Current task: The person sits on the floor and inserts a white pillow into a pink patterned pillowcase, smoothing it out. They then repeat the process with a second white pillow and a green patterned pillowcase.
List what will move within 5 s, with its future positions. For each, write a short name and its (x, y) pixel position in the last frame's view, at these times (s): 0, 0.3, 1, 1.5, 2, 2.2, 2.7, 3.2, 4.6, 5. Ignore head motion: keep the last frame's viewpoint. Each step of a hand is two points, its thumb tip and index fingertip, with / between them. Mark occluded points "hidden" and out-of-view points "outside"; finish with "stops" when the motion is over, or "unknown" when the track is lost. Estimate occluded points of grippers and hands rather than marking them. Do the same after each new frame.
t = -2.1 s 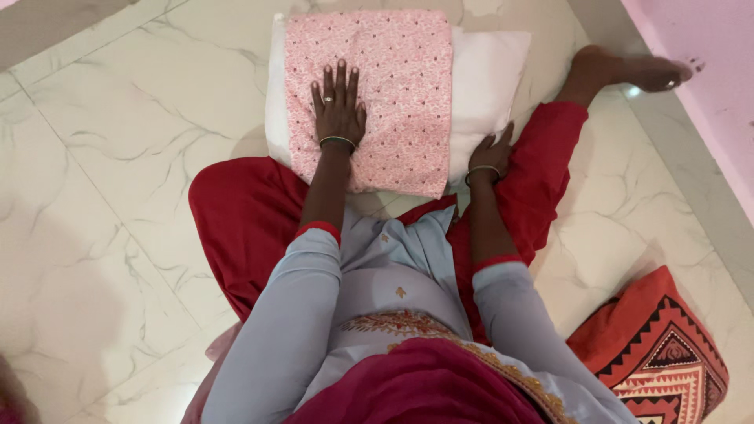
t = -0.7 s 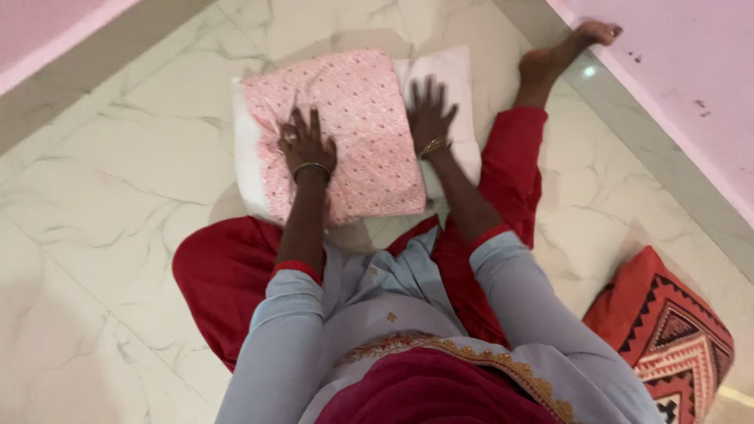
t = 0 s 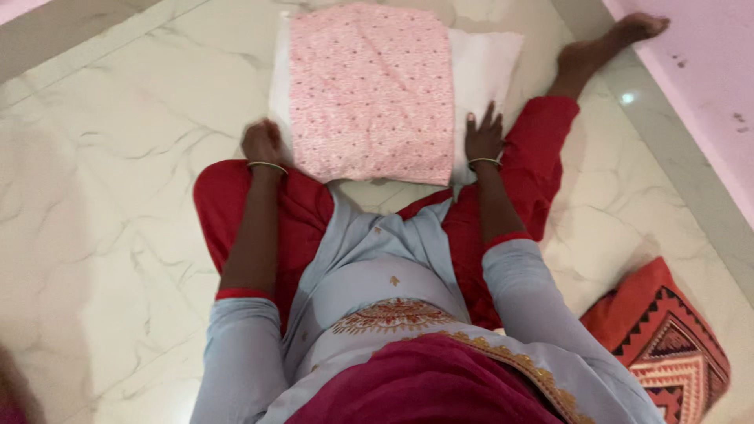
left hand: (267, 113)/(266, 107) (298, 118)/(298, 123) (302, 117)/(279, 93) (307, 123)/(290, 107) (329, 131)/(314, 115) (333, 130)/(315, 115) (333, 120)/(317, 113) (325, 107)/(314, 105) (340, 111)/(319, 96) (328, 127)/(310, 112)
right hand: (470, 115)/(494, 101) (472, 121)/(495, 105) (470, 125)/(491, 107) (452, 143)/(480, 116) (431, 169)/(423, 161) (430, 172)/(421, 162) (431, 168)/(429, 128) (428, 173)/(432, 128) (439, 172)/(424, 141) (430, 176)/(416, 156)

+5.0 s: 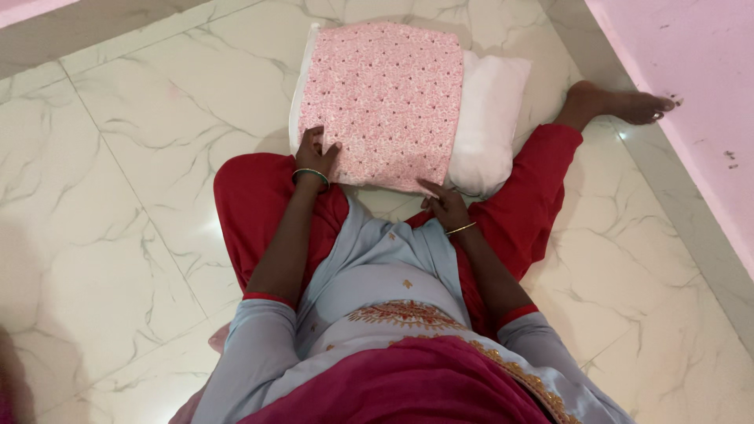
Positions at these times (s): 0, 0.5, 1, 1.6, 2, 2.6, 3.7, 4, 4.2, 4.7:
pink patterned pillowcase: (382, 106) (380, 106) (387, 103) (384, 98) (381, 96) (373, 100) (397, 106) stops
white pillow: (484, 122) (481, 118) (484, 120) (484, 120) (488, 119) (483, 117) (503, 123) stops
left hand: (338, 146)/(322, 130) (324, 124)/(301, 100) (346, 51)/(330, 27) (361, 76)/(344, 43) (377, 106)/(363, 75) (374, 105)/(357, 73) (335, 117)/(304, 97) stops
right hand: (433, 201)/(421, 181) (450, 193)/(445, 194) (391, 129)/(403, 97) (395, 124)/(405, 93) (431, 109)/(451, 82) (440, 122)/(451, 97) (596, 137)/(601, 131) (590, 134)/(592, 126) (587, 143)/(593, 136) (584, 140)/(587, 142)

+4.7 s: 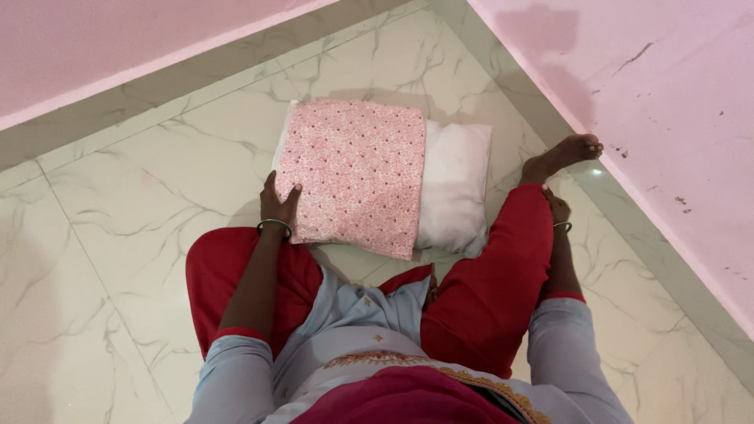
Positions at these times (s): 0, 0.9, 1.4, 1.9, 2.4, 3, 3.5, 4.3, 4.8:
left hand: (300, 189)/(272, 174) (302, 189)/(276, 175) (304, 191)/(276, 177) (303, 193)/(276, 179) (305, 191)/(276, 176) (306, 191)/(277, 176) (307, 190)/(271, 180) (357, 171)/(346, 144) (353, 170)/(341, 144)
right hand: (540, 188)/(544, 189) (540, 187)/(546, 185) (540, 184)/(548, 180) (542, 183)/(550, 177) (546, 181)/(555, 172) (539, 173)/(552, 163) (429, 199)/(443, 181) (436, 152)/(446, 137) (419, 180)/(427, 155)

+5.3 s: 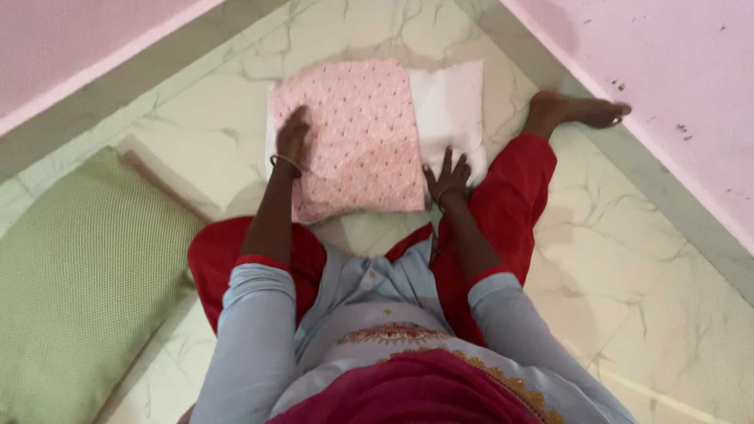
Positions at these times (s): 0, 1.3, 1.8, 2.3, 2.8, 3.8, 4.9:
pink patterned pillowcase: (349, 140) (346, 137) (343, 122) (352, 128) (348, 129) (336, 132) (581, 190)
white pillow: (447, 130) (444, 135) (440, 134) (446, 137) (443, 134) (438, 140) (670, 290)
left hand: (313, 125)/(303, 103) (318, 215)/(298, 161) (288, 185)/(287, 184) (304, 169)/(290, 158) (287, 169)/(276, 169) (290, 183)/(273, 182) (483, 192)/(480, 164)
right hand: (424, 166)/(450, 147) (431, 202)/(458, 161) (432, 194)/(431, 198) (452, 178)/(441, 182) (449, 177)/(437, 185) (451, 176)/(440, 173) (595, 318)/(608, 301)

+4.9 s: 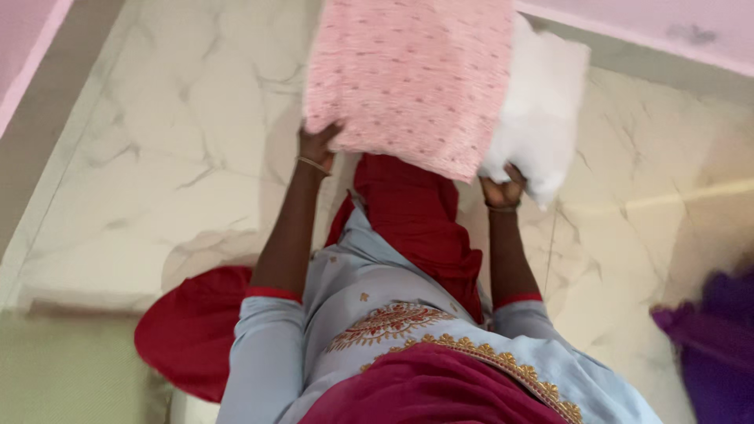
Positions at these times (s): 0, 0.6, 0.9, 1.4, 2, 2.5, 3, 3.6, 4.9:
pink patterned pillowcase: (410, 73) (589, 212) (606, 196) (630, 244) (589, 254) stops
white pillow: (534, 108) (605, 303) (643, 291) hidden hidden hidden hidden hidden hidden
green checked pillowcase: (71, 371) (71, 371) (71, 371) (87, 418) (72, 420) (195, 146) (228, 138) (223, 141) (236, 146)
white pillow: hidden hidden hidden hidden outside (90, 193) (128, 181) (276, 195) (281, 196)
left hand: (342, 129)/(326, 106) (481, 194)/(461, 161) (435, 178)/(410, 145) (174, 303)/(118, 297) (152, 272)/(126, 265) (327, 132)/(318, 124) (213, 165)/(172, 178) (268, 219)/(265, 215) (236, 214)/(220, 207)
right hand: (502, 170)/(505, 149) (533, 273)/(529, 258) (505, 208)/(524, 172) (572, 223)/(615, 202) (380, 158)/(393, 122) (369, 167)/(372, 139) (346, 204)/(346, 170) (332, 173)/(338, 145) (342, 161)/(341, 148)

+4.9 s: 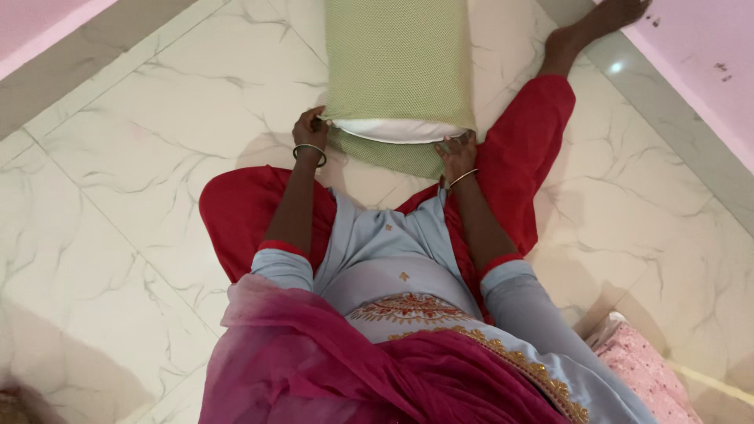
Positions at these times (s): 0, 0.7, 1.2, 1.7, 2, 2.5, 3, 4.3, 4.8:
green checked pillowcase: (398, 61) (405, 51) (416, 32) (417, 24) (423, 20) (402, 20) (354, 12) (291, 27) (288, 53)
white pillow: (398, 130) (415, 140) (422, 145) (387, 135) (382, 132) (365, 136) (423, 114) (383, 110) (396, 118)
left hand: (330, 120)/(322, 106) (356, 125)/(353, 124) (389, 105)/(392, 83) (444, 139)/(457, 117) (462, 127)/(476, 106) (461, 103)/(458, 94) (412, 87)/(413, 48) (303, 108)/(329, 72) (338, 154)/(337, 112)
right hand: (448, 138)/(454, 127) (382, 157)/(387, 167) (454, 145)/(452, 143) (461, 126)/(464, 128) (464, 129)/(467, 128) (431, 153)/(440, 154) (468, 131)/(479, 123) (403, 166)/(413, 122) (431, 102)/(446, 88)

